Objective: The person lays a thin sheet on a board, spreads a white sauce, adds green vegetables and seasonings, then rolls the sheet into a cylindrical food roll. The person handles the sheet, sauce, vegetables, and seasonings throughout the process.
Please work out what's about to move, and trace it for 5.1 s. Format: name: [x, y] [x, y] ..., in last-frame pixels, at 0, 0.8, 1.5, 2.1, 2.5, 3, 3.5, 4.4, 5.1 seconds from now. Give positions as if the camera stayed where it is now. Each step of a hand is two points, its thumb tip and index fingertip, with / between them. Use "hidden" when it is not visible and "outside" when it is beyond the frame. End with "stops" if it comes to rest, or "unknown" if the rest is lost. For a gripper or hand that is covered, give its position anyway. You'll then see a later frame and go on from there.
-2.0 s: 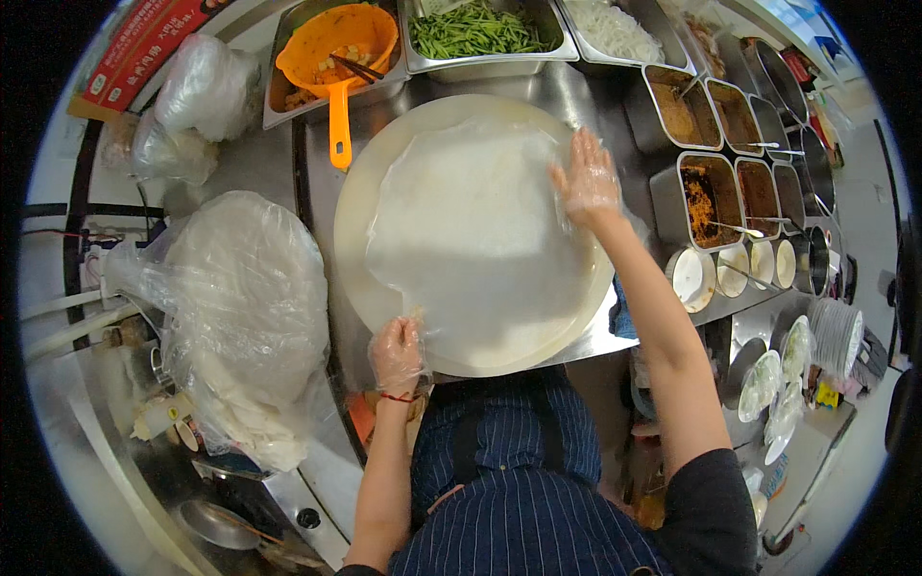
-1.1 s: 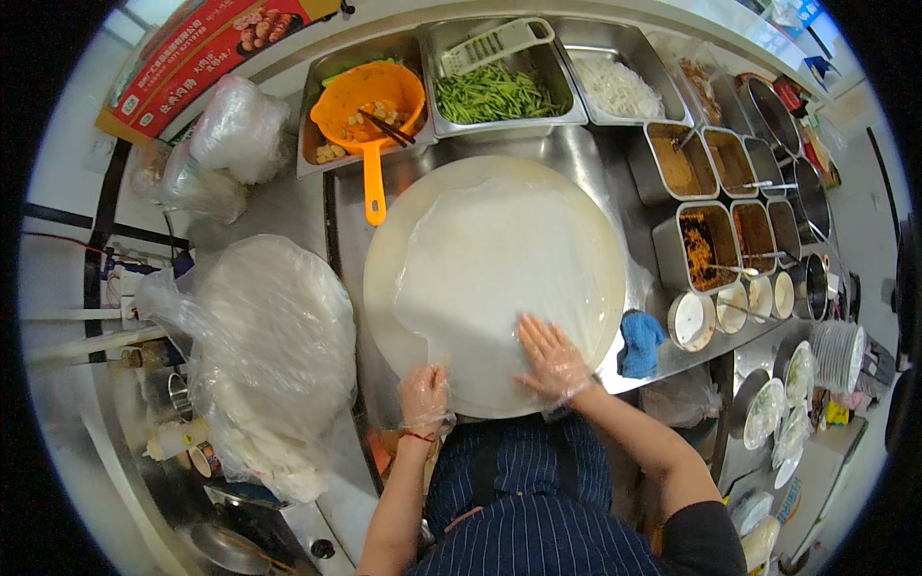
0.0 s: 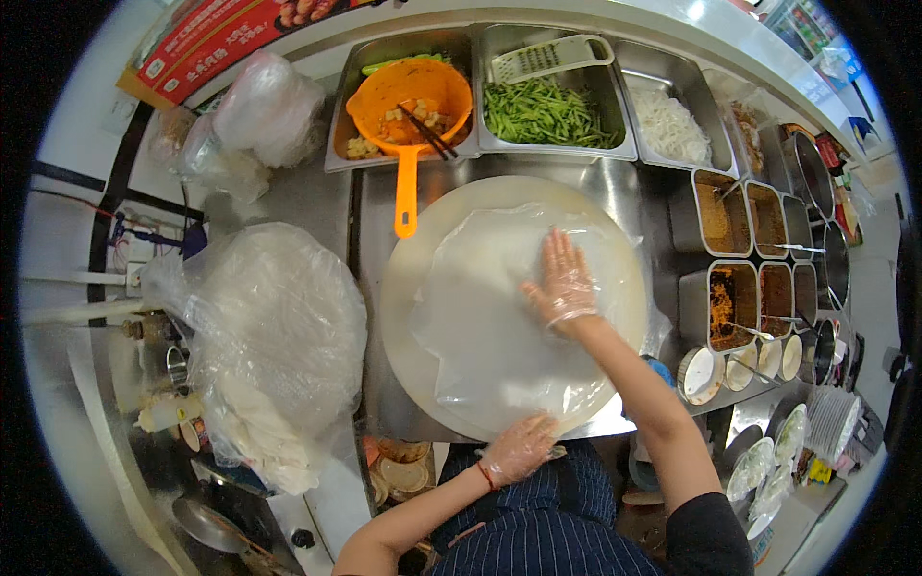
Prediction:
thin translucent white sheet: [511, 310] [513, 311] [474, 329] stops
orange plastic bowl with handle: [411, 108] [411, 108] [411, 108] [409, 107] [378, 96] [454, 232] [514, 225] [543, 223] [544, 221]
pair of dark chopsticks: [426, 132] [426, 132] [426, 132] [426, 132] [397, 132] [475, 267] [529, 263] [571, 284] [578, 280]
handful of shredded cucumber: hidden hidden hidden hidden hidden [527, 125] [568, 87] [532, 228] [538, 229]
left hand: [545, 454]/[554, 436] [468, 449]/[467, 444] [376, 319]/[392, 322] [385, 136]/[410, 164] [381, 166]/[388, 182] [464, 315]/[471, 319] [523, 299]/[525, 307] [553, 298]/[555, 300] [554, 292]/[558, 299]
right hand: [526, 283]/[552, 238] [462, 376]/[483, 314] [567, 416]/[591, 366] [564, 295]/[575, 249] [519, 97]/[526, 101] [511, 147]/[495, 106] [555, 95]/[560, 86] [570, 166]/[538, 120] [576, 111]/[562, 95]

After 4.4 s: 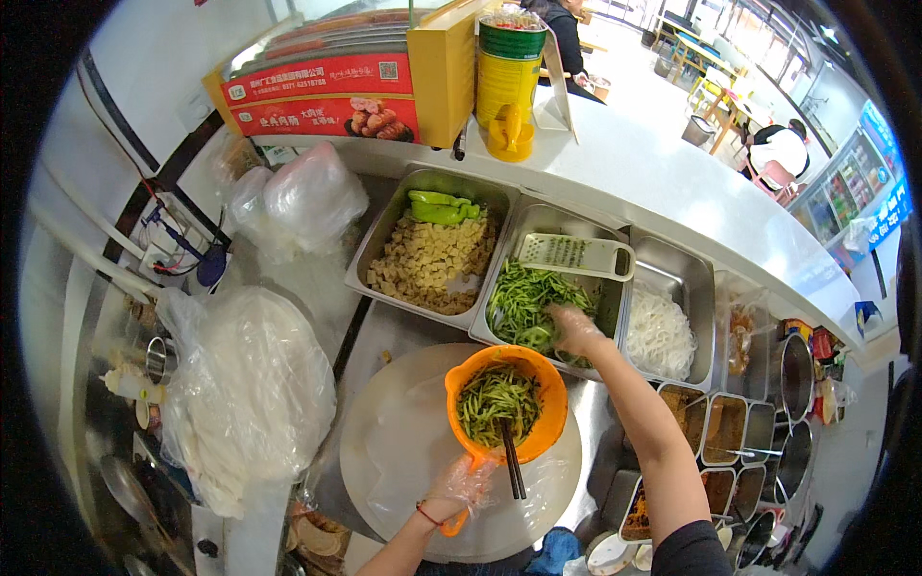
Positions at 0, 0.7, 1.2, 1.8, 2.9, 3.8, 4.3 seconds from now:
orange plastic bowl with handle: [506, 405] [507, 404] [491, 411] [490, 423] [479, 406] [498, 423] [491, 424]
pair of dark chopsticks: [511, 458] [518, 457] [504, 472] [532, 496] [499, 483] [524, 487] [474, 484]
handful of shredded cucumber: [497, 402] [501, 405] [485, 411] [488, 424] [483, 405] [496, 429] [494, 427]
left hand: [492, 465]/[494, 465] [494, 461]/[497, 465] [486, 471]/[486, 474] [481, 482]/[486, 480] [461, 465]/[463, 470] [478, 472]/[476, 479] [478, 485]/[480, 485]
right hand: [556, 348]/[543, 297] [572, 313]/[568, 291] [540, 445]/[517, 421] [528, 498]/[531, 498] [555, 329]/[561, 325] [511, 420]/[526, 387] [551, 330]/[560, 327]

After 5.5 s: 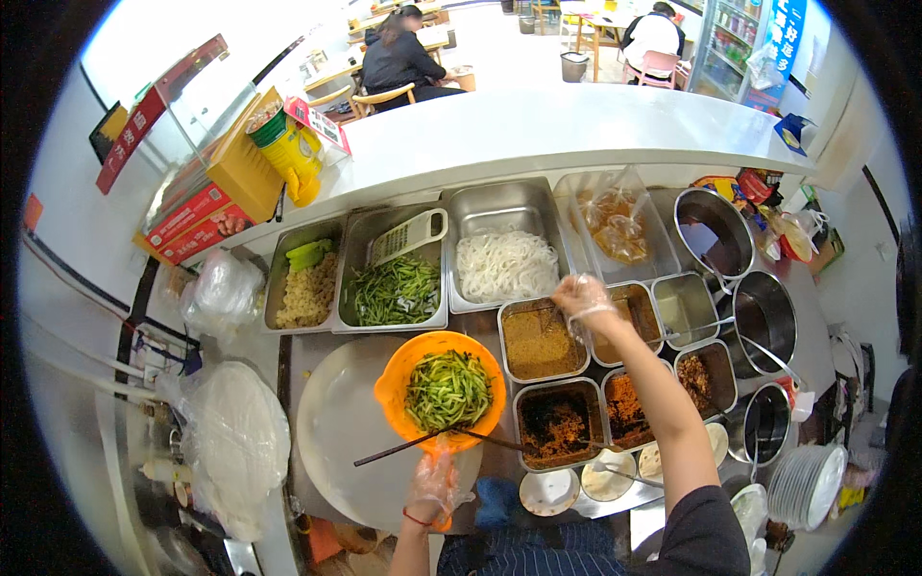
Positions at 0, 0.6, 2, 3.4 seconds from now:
orange plastic bowl with handle: [441, 392] [465, 387] [453, 355] [459, 346]
pair of dark chopsticks: [432, 438] [456, 431] [438, 399] [443, 395]
handful of shredded cucumber: [447, 390] [464, 387] [448, 354] [461, 346]
small metal sauce ladle: [562, 310] [550, 343] [558, 339] [559, 347]
left hand: [444, 452]/[447, 454] [470, 448]/[473, 444] [453, 413]/[456, 415] [460, 406]/[463, 410]
right hand: [550, 298]/[557, 303] [579, 350]/[572, 347] [604, 318]/[603, 325] [593, 343]/[589, 345]

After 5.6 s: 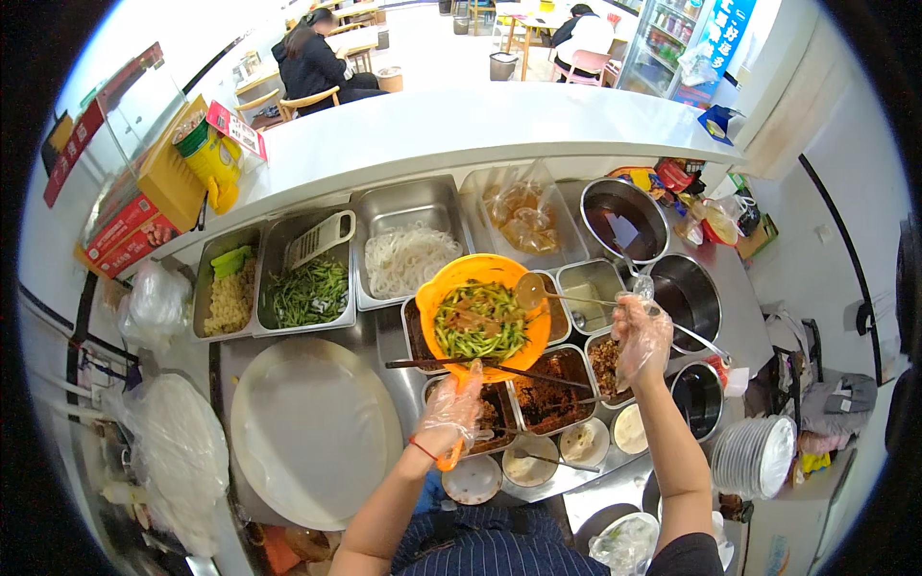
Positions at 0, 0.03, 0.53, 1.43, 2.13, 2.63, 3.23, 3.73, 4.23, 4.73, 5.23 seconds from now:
orange plastic bowl with handle: [484, 317] [479, 318] [460, 333] [454, 357] [467, 368] [516, 380] [503, 372] [455, 367] [459, 372] [461, 374] [476, 382]
pair of dark chopsticks: [468, 363] [464, 363] [438, 377] [433, 399] [444, 411] [493, 425] [479, 417] [437, 412] [440, 414] [443, 416] [460, 425]
handful of shredded cucumber: [480, 320] [474, 321] [461, 334] [457, 358] [465, 369] [513, 382] [500, 372] [455, 367] [459, 370] [460, 372] [475, 382]
metal sesame paste ladle: [562, 295] [565, 296] [558, 324] stops
metal chili oil ladle: hidden hidden hidden [540, 404] [586, 383] [566, 368] [567, 362] [552, 408] [558, 413] [577, 396] [584, 379]
left hand: [482, 379]/[477, 387] [477, 378]/[471, 387] [451, 395]/[446, 405] [438, 417]/[439, 425] [453, 434]/[449, 440] [486, 447]/[484, 451] [477, 441]/[474, 441] [441, 432]/[436, 442] [444, 436]/[442, 443] [445, 439]/[441, 445] [456, 445]/[456, 450]
right hand: [626, 304]/[619, 305] [631, 299]/[623, 300] [592, 362]/[599, 370] [575, 415]/[569, 422] [640, 392]/[633, 396] [611, 427]/[608, 421] [626, 411]/[618, 406] [579, 430]/[572, 424] [598, 411]/[592, 419] [617, 404]/[611, 407] [651, 407]/[645, 405]

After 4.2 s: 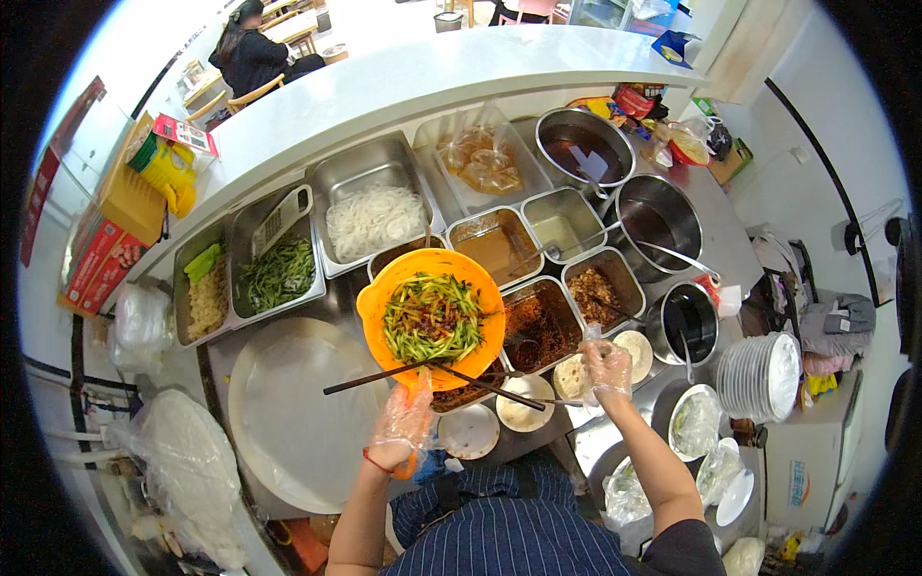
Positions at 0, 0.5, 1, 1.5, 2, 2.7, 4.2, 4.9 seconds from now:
orange plastic bowl with handle: [432, 320] [435, 322] [452, 328] [468, 330] [478, 316] [503, 314] [402, 391] [407, 446]
pair of dark chopsticks: [421, 367] [424, 369] [443, 376] [452, 378] [465, 363] [495, 358] [397, 439] [401, 486]
handful of shredded cucumber: [432, 318] [434, 320] [451, 328] [466, 330] [481, 316] [506, 313] [413, 387] [413, 444]
metal chili oil ladle: [547, 351] [564, 331] [562, 309] [553, 301] [560, 344] [561, 331] stops
long metal seasoning spoon: [552, 402] [552, 402] [552, 402] [552, 402] [552, 402] [552, 402] [539, 408] [533, 420]
left hand: [428, 390]/[428, 397] [430, 393]/[428, 401] [442, 398]/[443, 403] [454, 400]/[454, 410] [463, 381]/[458, 400] [493, 380]/[490, 394] [404, 469]/[406, 470] [402, 509]/[405, 515]
right hand: [587, 343]/[582, 352] [607, 333]/[600, 338] [639, 327]/[632, 327] [632, 313]/[625, 309] [583, 347]/[577, 346] [617, 326]/[616, 326] [560, 415]/[560, 411] [572, 423]/[565, 423]

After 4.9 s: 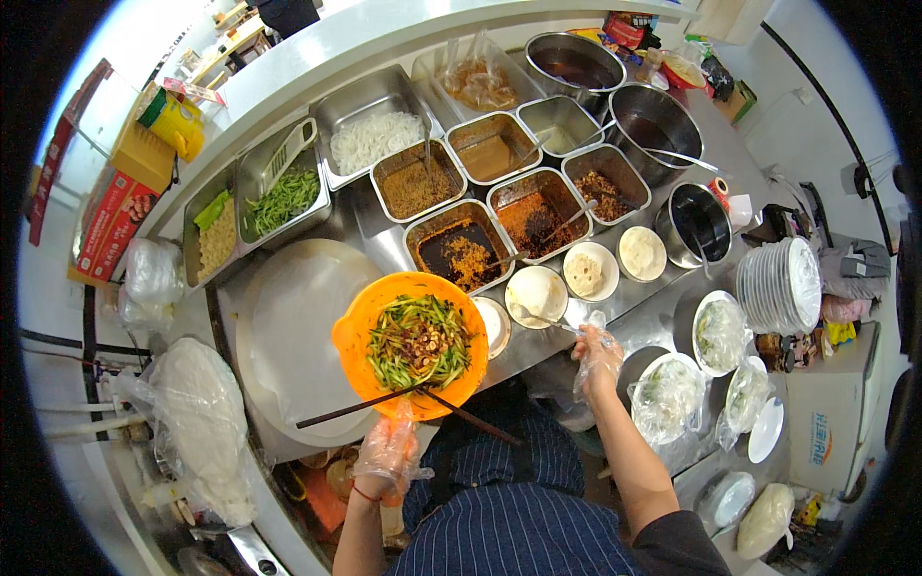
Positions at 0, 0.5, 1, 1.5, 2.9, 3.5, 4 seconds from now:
orange plastic bowl with handle: [412, 346] [421, 348] [423, 353] [427, 359] [272, 359] [264, 352] [244, 351]
pair of dark chopsticks: [406, 393] [416, 395] [414, 401] [414, 407] [252, 314] [287, 347] [274, 360]
handful of shredded cucumber: [418, 343] [424, 345] [427, 352] [429, 361] [268, 364] [264, 358] [245, 351]
long metal seasoning spoon: [547, 321] [546, 318] [548, 315] [549, 329] hidden [537, 305] [537, 305]
left hand: [407, 420]/[411, 429] [415, 420]/[417, 434] [413, 421]/[416, 436] [419, 425]/[421, 437] [326, 414]/[318, 402] [286, 406]/[290, 408] [269, 405]/[271, 404]
right hand: [589, 325]/[582, 328] [607, 337]/[600, 332] [577, 323]/[573, 323] [612, 335]/[604, 334] [250, 320]/[258, 316] [263, 346]/[271, 353] [258, 368]/[265, 360]

